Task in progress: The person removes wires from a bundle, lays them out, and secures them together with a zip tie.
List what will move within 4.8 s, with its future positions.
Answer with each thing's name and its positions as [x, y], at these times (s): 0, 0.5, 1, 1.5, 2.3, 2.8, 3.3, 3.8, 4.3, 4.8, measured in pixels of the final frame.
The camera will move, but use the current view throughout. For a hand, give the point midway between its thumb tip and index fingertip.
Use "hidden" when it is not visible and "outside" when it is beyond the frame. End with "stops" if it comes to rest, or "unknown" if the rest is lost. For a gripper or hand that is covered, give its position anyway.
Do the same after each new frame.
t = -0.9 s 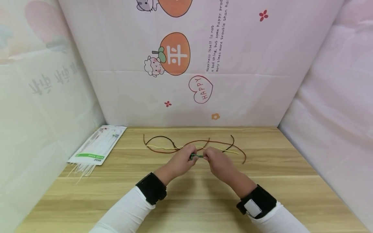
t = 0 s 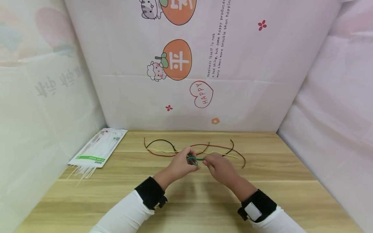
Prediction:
green wire: [194, 160] [192, 160] [193, 168] [194, 166] [191, 165] [191, 161] [191, 165] [189, 168] [188, 159] [189, 158]
left hand: [200, 163] [197, 166] [192, 179] [189, 174] [178, 173] [189, 165] [183, 167] [179, 171] [177, 165] [170, 168]
right hand: [208, 165] [209, 161] [216, 160] [226, 156] [230, 152] [222, 153] [226, 158] [223, 155] [228, 150] [233, 152]

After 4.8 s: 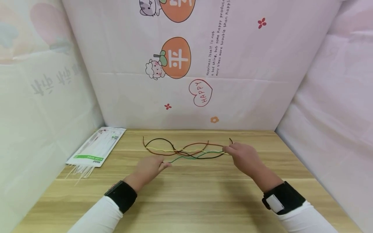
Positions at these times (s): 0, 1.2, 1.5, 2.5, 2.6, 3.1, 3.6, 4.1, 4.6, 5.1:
green wire: [189, 157] [190, 155] [190, 155] [196, 166] [195, 165] [189, 158] [187, 154] [187, 152] [187, 147] [187, 147]
left hand: [169, 167] [162, 158] [164, 159] [198, 166] [197, 167] [189, 161] [177, 162] [167, 155] [161, 149] [161, 148]
right hand: [232, 151] [240, 151] [238, 150] [227, 153] [226, 153] [227, 149] [227, 149] [227, 152] [225, 146] [222, 146]

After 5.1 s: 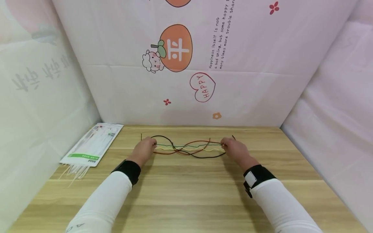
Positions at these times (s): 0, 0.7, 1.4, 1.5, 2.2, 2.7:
left hand: [159, 147] [157, 148] [142, 156] [140, 158] [164, 153] [169, 150]
right hand: [225, 146] [221, 148] [230, 157] [232, 159] [222, 155] [216, 149]

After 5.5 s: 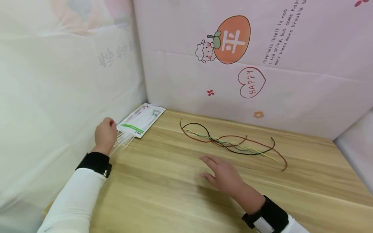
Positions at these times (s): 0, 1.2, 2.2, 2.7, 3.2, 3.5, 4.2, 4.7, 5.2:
green wire: [220, 142] [220, 142] [220, 142] [220, 142] [230, 147] [232, 148] [235, 151] stops
bunch of red, black and yellow wires: [222, 142] [222, 142] [222, 142] [222, 142] [229, 146] [231, 147] [234, 150] stops
white zip tie: [119, 135] [196, 155] [261, 170] [254, 160] [247, 155] [241, 153] [239, 156] stops
left hand: [117, 123] [193, 111] [236, 139] [237, 142] [233, 145] [235, 147] [237, 146] [231, 144] [237, 142]
right hand: [205, 167] [221, 160] [263, 170] [258, 163] [251, 158] [247, 157] [242, 165] stops

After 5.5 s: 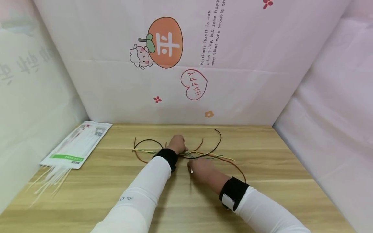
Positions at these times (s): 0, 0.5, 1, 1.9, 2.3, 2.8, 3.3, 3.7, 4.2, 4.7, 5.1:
green wire: [188, 155] [188, 155] [188, 155] [187, 156] [186, 158] stops
bunch of red, black and yellow wires: [188, 154] [188, 154] [188, 154] [188, 156] [187, 157] stops
left hand: [189, 147] [193, 149] [189, 145] [194, 139] [196, 141] [195, 141] [197, 142] [198, 145] [195, 149] [194, 150] [192, 151]
right hand: [195, 172] [194, 173] [195, 173] [197, 145] [196, 146] [194, 147] [196, 142] [199, 144] [198, 146] [194, 149] [195, 149]

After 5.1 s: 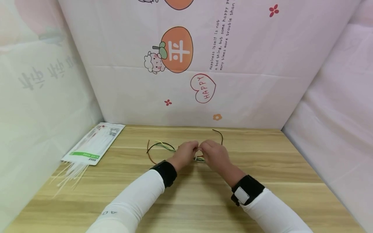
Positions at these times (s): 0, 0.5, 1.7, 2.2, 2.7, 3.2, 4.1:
white zip tie: [196, 155] [195, 150] [196, 160] [193, 169] [194, 172] [193, 173] [197, 175]
left hand: [201, 151] [198, 149] [196, 153] [195, 156] stops
right hand: [203, 149] [201, 146] [200, 160] [198, 175] [198, 178] unknown

